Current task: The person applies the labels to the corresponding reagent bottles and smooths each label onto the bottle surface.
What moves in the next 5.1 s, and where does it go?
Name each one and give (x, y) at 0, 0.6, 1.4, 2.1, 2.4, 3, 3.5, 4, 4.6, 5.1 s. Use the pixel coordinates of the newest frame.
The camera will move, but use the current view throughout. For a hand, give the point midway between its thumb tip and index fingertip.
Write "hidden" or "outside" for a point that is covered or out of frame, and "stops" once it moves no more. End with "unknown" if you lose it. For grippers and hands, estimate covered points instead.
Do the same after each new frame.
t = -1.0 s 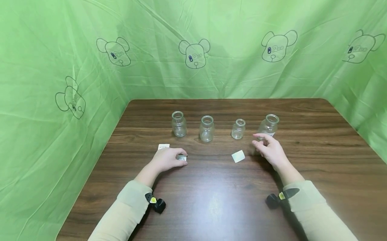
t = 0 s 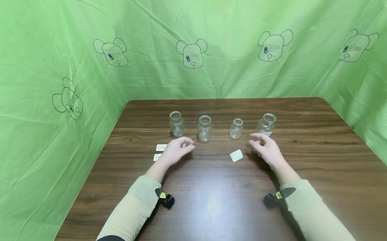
left hand: (192, 145) (207, 142) (220, 140) (227, 142) (227, 143) (226, 144) (228, 146) (223, 146) (219, 145) (217, 145)
right hand: (251, 139) (243, 140) (232, 145) (228, 147) (228, 148) (229, 148) (229, 148) (231, 148) (239, 148) (247, 150)

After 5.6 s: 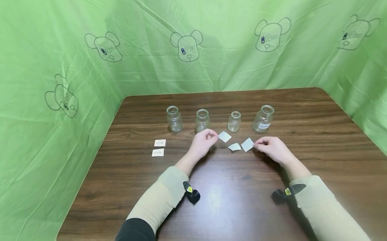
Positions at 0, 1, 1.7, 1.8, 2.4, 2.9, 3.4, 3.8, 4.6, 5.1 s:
white handwritten label: (224, 137) (231, 136) (234, 137) (233, 136) (234, 135) (234, 133) (236, 128) stops
left hand: (217, 137) (226, 138) (232, 141) (232, 140) (227, 134) (228, 133) (230, 129) stops
right hand: (255, 147) (236, 138) (238, 138) (239, 138) (241, 136) (241, 133) (243, 128) stops

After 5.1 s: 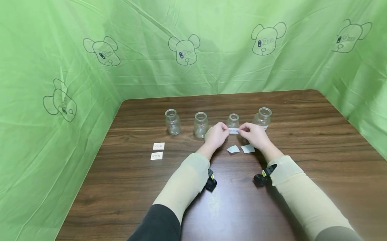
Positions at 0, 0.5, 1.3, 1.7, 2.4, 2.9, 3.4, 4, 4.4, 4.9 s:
left hand: (227, 130) (226, 130) (227, 129) (227, 126) (230, 123) (228, 123) (227, 124) (230, 125) (228, 125) (224, 127)

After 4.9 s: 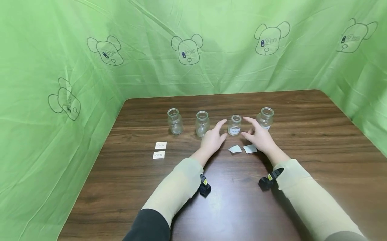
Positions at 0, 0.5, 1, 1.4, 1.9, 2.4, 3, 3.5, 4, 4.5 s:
left hand: (226, 127) (219, 131) (212, 132) (203, 135) (190, 135) (180, 135) (168, 134) (162, 136) (158, 142) (157, 143)
right hand: (243, 126) (244, 129) (243, 129) (242, 132) (243, 133) (244, 134) stops

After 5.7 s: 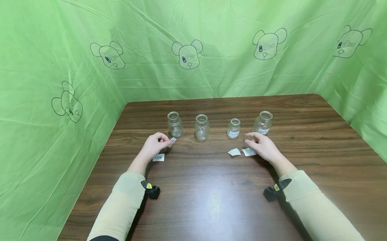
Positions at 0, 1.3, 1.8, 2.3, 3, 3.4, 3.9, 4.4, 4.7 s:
white handwritten label: (172, 142) (193, 141) (203, 142) (210, 143) (215, 147) (217, 143) stops
left hand: (167, 142) (189, 143) (200, 143) (206, 144) (212, 147) (214, 143) (217, 143) stops
right hand: (246, 138) (240, 138) (233, 139) (229, 139) (217, 146) (219, 143) stops

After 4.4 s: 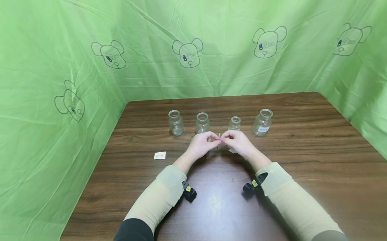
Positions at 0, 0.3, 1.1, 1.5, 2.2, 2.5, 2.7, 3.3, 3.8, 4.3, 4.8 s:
white handwritten label: (220, 140) (219, 140) (217, 140) (215, 141) (205, 140) (202, 139) (198, 139) (197, 138) (195, 140) (202, 139) (205, 142)
pale label backing paper: hidden hidden (220, 139) (221, 142) (228, 143) (233, 144) (238, 144) stops
left hand: (219, 141) (219, 141) (213, 140) (209, 141) (198, 141) (195, 140) (192, 140) (189, 139) (188, 141) (195, 141) (203, 140)
right hand: (220, 140) (220, 140) (222, 142) (226, 143) (235, 145) (239, 146) (244, 146) (244, 140) (223, 140) (209, 143) (205, 144)

